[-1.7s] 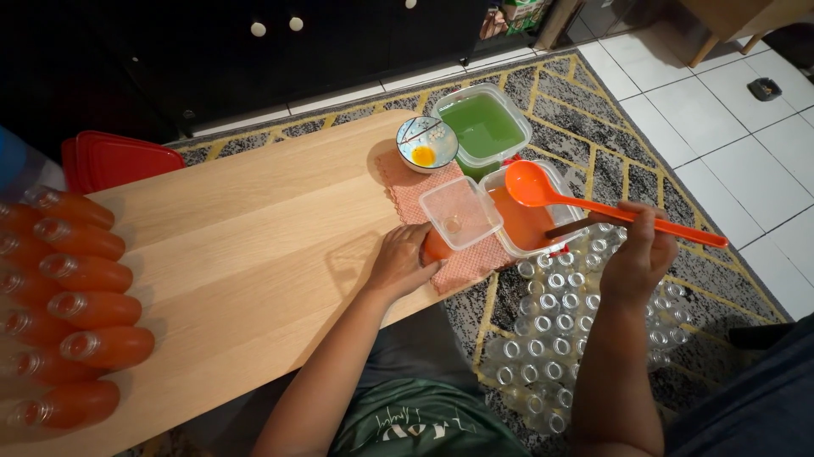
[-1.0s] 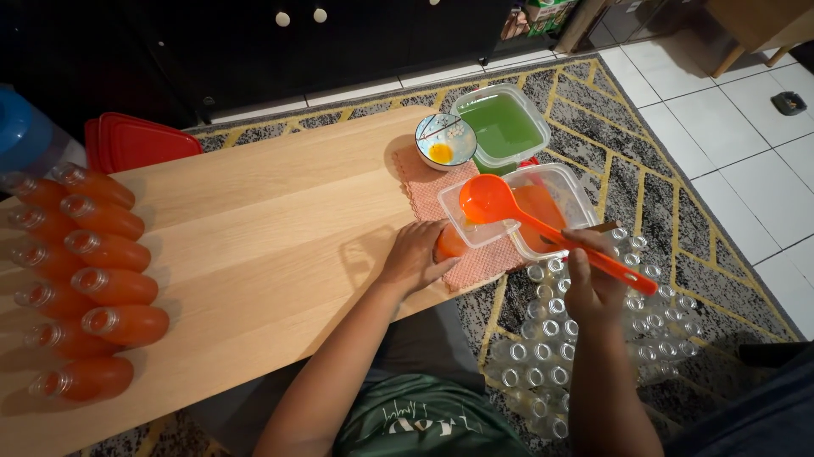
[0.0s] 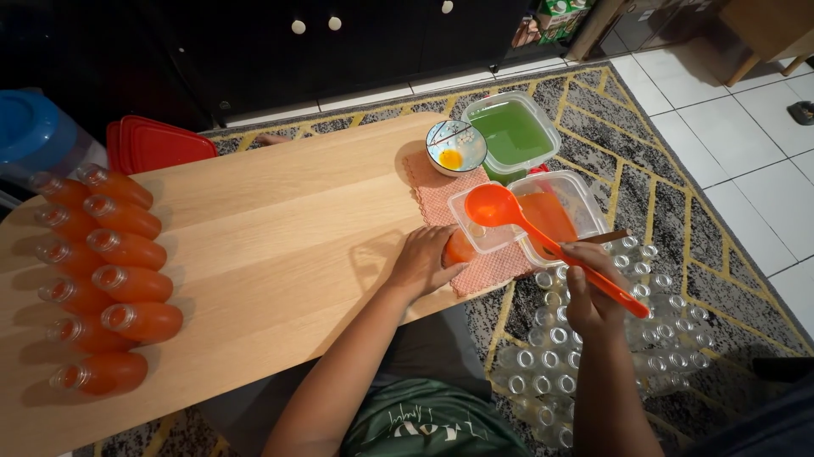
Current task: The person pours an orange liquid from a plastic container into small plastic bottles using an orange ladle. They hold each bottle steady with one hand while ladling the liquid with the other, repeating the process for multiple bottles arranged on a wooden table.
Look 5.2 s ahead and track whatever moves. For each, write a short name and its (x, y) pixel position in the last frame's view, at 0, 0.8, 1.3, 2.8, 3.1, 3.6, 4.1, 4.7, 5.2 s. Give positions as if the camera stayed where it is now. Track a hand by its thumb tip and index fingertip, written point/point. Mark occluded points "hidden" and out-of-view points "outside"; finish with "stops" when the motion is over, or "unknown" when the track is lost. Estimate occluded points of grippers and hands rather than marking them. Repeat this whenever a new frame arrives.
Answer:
orange plastic ladle: (539, 237) (536, 240) (536, 241) (534, 238) (535, 236) (530, 233) (539, 236) (539, 228) (577, 225)
right hand: (572, 266)/(562, 250) (563, 270)/(554, 258) (565, 273)/(556, 261) (563, 271)/(552, 257) (561, 269)/(551, 258) (555, 266)/(544, 258) (561, 268)/(552, 259) (579, 254)/(568, 242) (591, 235)/(583, 235)

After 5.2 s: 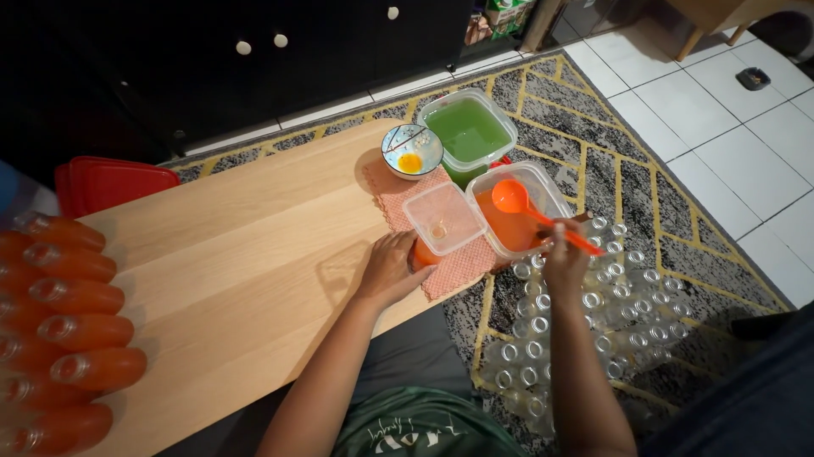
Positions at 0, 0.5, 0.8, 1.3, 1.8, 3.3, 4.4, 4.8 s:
orange plastic ladle: (541, 217) (524, 222) (520, 224) (517, 222) (519, 222) (516, 224) (499, 241) (565, 218)
right hand: (555, 225)/(547, 226) (525, 234)/(526, 228) (522, 234)/(524, 228) (522, 231)/(523, 228) (528, 231)/(528, 231) (550, 239)/(537, 231) (530, 274)/(522, 259) (604, 261)/(601, 248)

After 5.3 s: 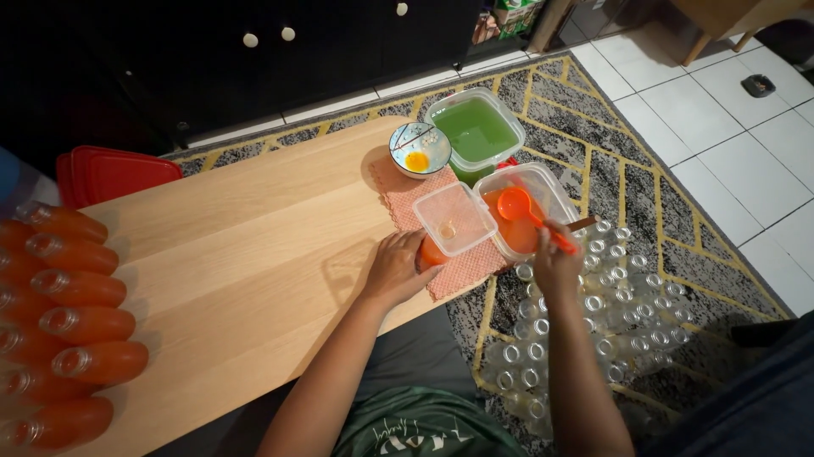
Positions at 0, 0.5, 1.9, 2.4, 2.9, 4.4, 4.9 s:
orange plastic ladle: (537, 220) (528, 226) (525, 223) (526, 222) (545, 222) (508, 245) (545, 220)
right hand: (540, 232)/(541, 228) (530, 232)/(532, 226) (534, 232)/(533, 227) (533, 233)/(533, 226) (562, 225)/(553, 222) (532, 278)/(526, 267) (555, 227)/(552, 224)

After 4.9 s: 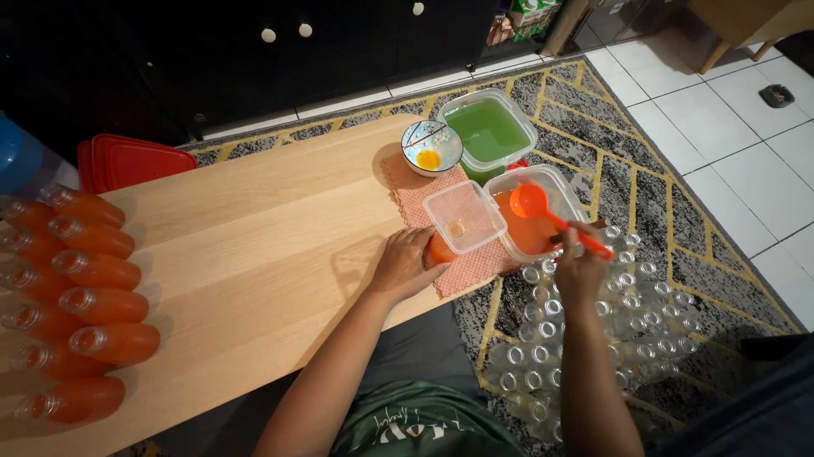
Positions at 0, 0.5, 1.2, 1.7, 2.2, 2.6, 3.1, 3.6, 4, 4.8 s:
orange plastic ladle: (557, 221) (540, 228) (538, 228) (547, 221) (552, 224) (571, 220) (573, 233) (533, 234) (529, 235) (581, 223)
right hand: (567, 228)/(564, 225) (540, 236)/(543, 229) (551, 236)/(544, 232) (562, 236)/(557, 227) (571, 234)/(561, 227) (598, 231)/(584, 224) (616, 255)/(595, 240) (566, 259)/(554, 243) (561, 268)/(551, 249) (619, 249)/(609, 239)

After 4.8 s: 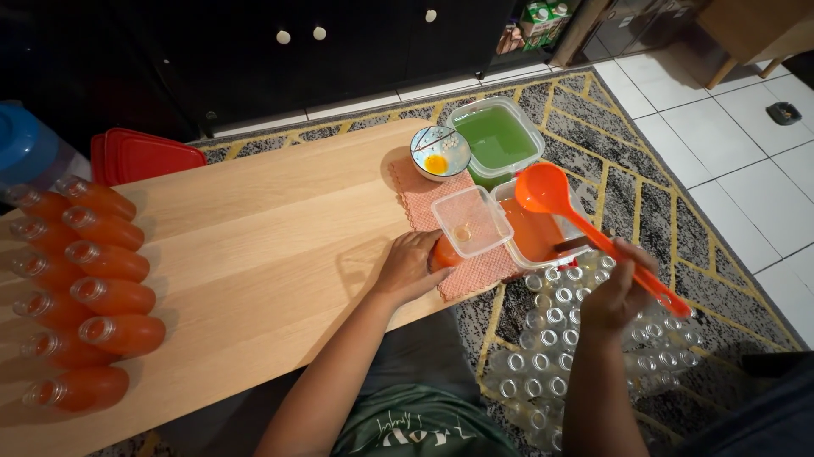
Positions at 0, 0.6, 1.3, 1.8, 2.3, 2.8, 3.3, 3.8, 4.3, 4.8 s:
orange plastic ladle: (590, 232) (557, 233) (540, 242) (553, 234) (562, 235) (562, 231) (567, 234) (597, 227) (566, 235) (561, 234)
right hand: (628, 260)/(619, 249) (559, 244)/(561, 238) (546, 246)/(542, 242) (567, 243)/(564, 237) (586, 241)/(574, 235) (583, 242)/(573, 233) (589, 241)/(578, 234) (636, 239)/(619, 231) (608, 260)/(593, 245) (595, 262)/(583, 245)

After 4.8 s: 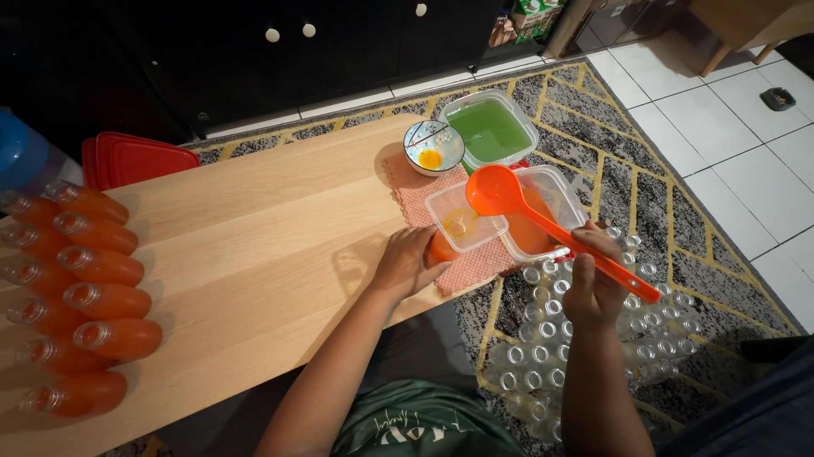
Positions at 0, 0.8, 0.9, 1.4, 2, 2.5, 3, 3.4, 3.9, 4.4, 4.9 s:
orange plastic ladle: (551, 227) (527, 234) (527, 236) (564, 218) (539, 230) (530, 235) (539, 227) (544, 221) (553, 225) (568, 224) (589, 218)
right hand: (585, 254)/(574, 237) (554, 265)/(547, 254) (549, 269)/(543, 260) (579, 231)/(575, 226) (538, 237)/(540, 232) (537, 239)/(533, 237) (553, 235)/(546, 230) (564, 236)/(558, 230) (575, 233)/(563, 228) (596, 230)/(582, 227) (635, 235)/(614, 227)

